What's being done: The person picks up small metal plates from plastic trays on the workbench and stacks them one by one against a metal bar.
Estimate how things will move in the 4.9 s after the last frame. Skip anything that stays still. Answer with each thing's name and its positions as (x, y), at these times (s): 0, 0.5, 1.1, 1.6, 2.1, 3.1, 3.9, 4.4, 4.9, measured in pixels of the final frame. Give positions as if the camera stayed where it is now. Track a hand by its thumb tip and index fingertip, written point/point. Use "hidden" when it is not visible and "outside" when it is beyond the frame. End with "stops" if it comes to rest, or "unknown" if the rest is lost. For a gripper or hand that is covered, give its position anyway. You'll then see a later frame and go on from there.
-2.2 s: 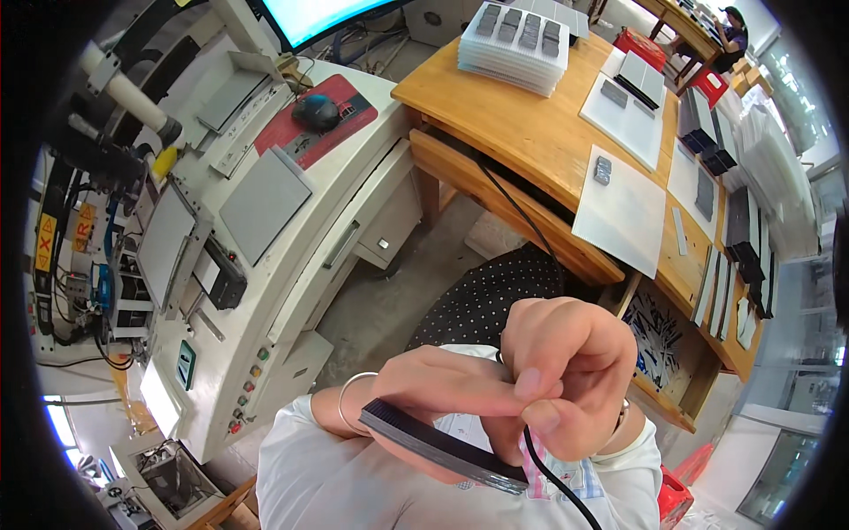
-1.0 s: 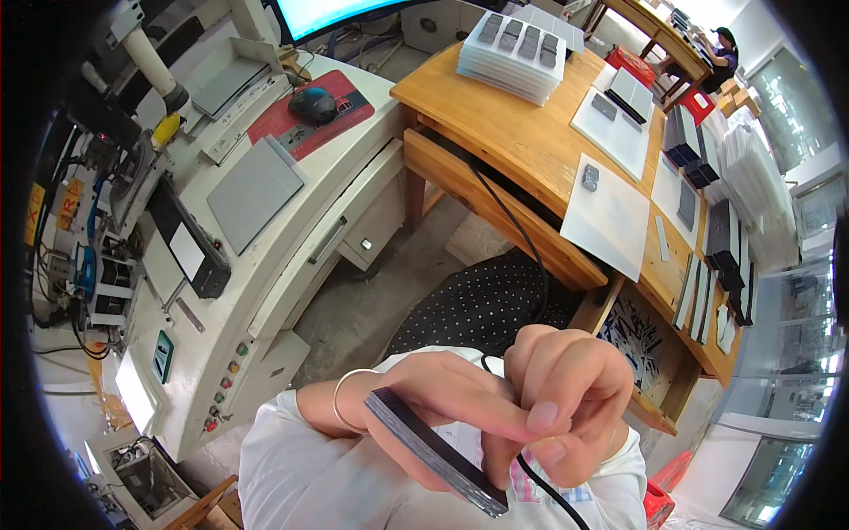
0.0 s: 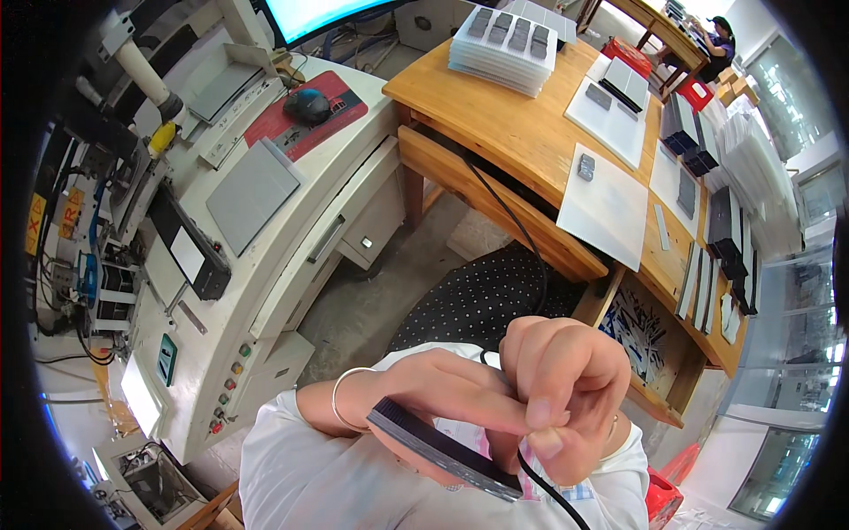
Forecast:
stack of thin gray metal plates: (443, 452) (471, 410) (514, 361) (529, 350) (531, 348) (523, 363) (483, 411) (412, 470) (383, 479)
left hand: (464, 486)/(541, 427) (491, 438)/(561, 362) (530, 387)/(588, 309) (542, 375)/(597, 300) (542, 372)/(597, 300) (533, 400)/(598, 317) (498, 440)/(559, 366) (425, 500)/(495, 436) (397, 507)/(464, 448)
right hand: (517, 447)/(530, 413) (546, 371)/(544, 343) (572, 312)/(570, 289) (580, 306)/(582, 281) (579, 303)/(582, 280) (581, 330)/(589, 294) (549, 376)/(551, 342) (469, 440)/(461, 429) (438, 458)/(431, 441)

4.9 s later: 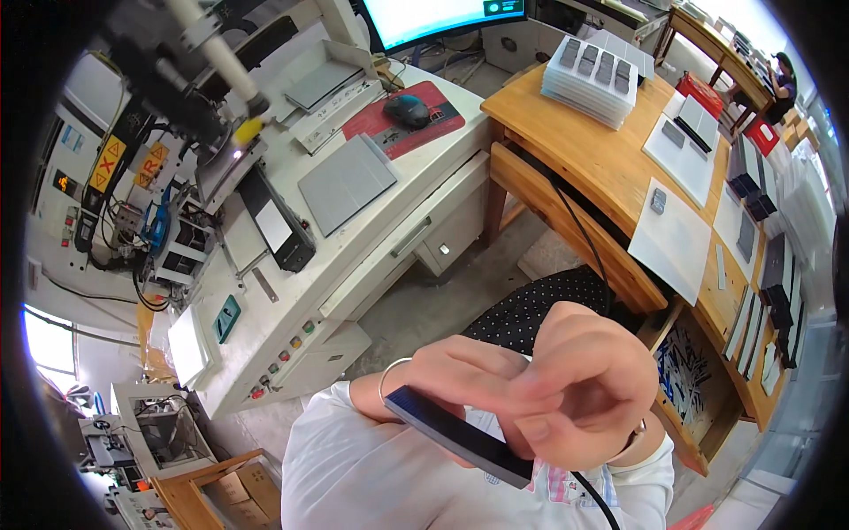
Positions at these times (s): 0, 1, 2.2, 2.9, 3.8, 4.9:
stack of thin gray metal plates: (456, 436) (463, 430) (476, 427) (481, 426) (485, 427) (492, 429)
left hand: (460, 467)/(538, 413) (464, 461)/(544, 412) (483, 460)/(550, 414) (496, 457)/(553, 411) (504, 457)/(553, 415) (501, 448)/(562, 411)
right hand: (513, 419)/(522, 389) (518, 421)/(539, 392) (532, 428)/(555, 397) (537, 420)/(551, 393) (542, 422)/(556, 396) (550, 423)/(571, 391)

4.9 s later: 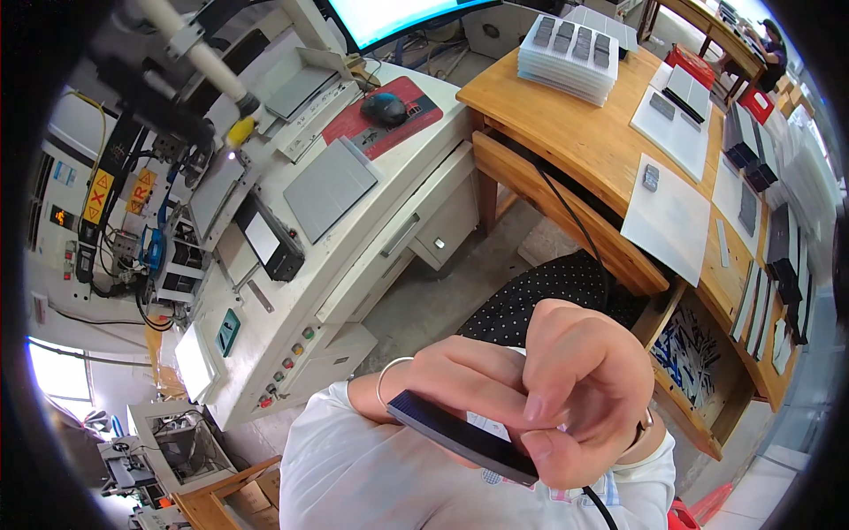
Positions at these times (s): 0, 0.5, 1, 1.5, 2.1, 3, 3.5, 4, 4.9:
stack of thin gray metal plates: (462, 439) (467, 441) (469, 443) (477, 442) (476, 438) (465, 432) (468, 429) (470, 431) (593, 293)
left hand: (471, 458)/(538, 418) (471, 460)/(538, 425) (478, 459)/(543, 427) (484, 473)/(561, 424) (478, 469)/(556, 423) (469, 463)/(544, 424) (470, 458)/(543, 419) (473, 458)/(542, 421) (618, 320)/(622, 296)
right hand: (519, 434)/(536, 404) (534, 426)/(542, 406) (539, 429)/(547, 408) (542, 431)/(551, 407) (542, 425)/(552, 401) (532, 424)/(542, 399) (530, 425)/(544, 398) (532, 424)/(546, 402) (627, 325)/(646, 305)

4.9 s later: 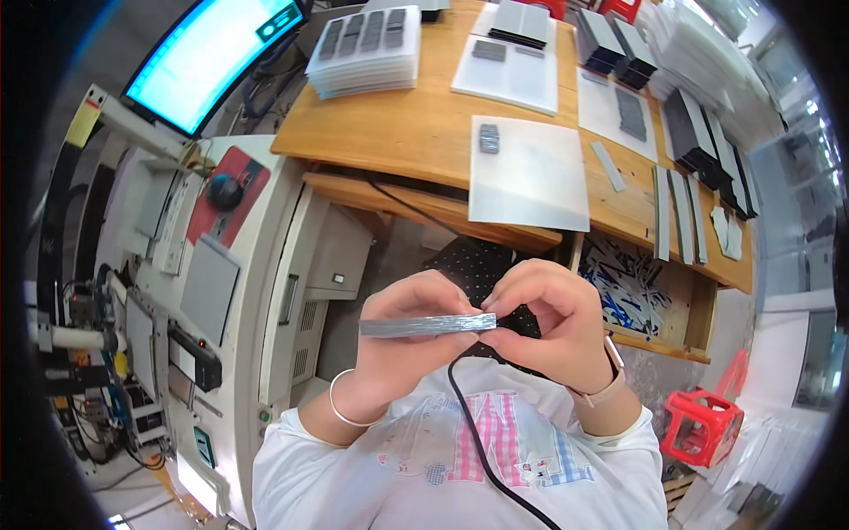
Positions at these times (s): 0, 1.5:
stack of thin gray metal plates: (428, 325) (468, 164)
left hand: (473, 336)/(462, 315) (489, 175)/(488, 159)
right hand: (487, 337)/(497, 311) (514, 179)/(511, 165)

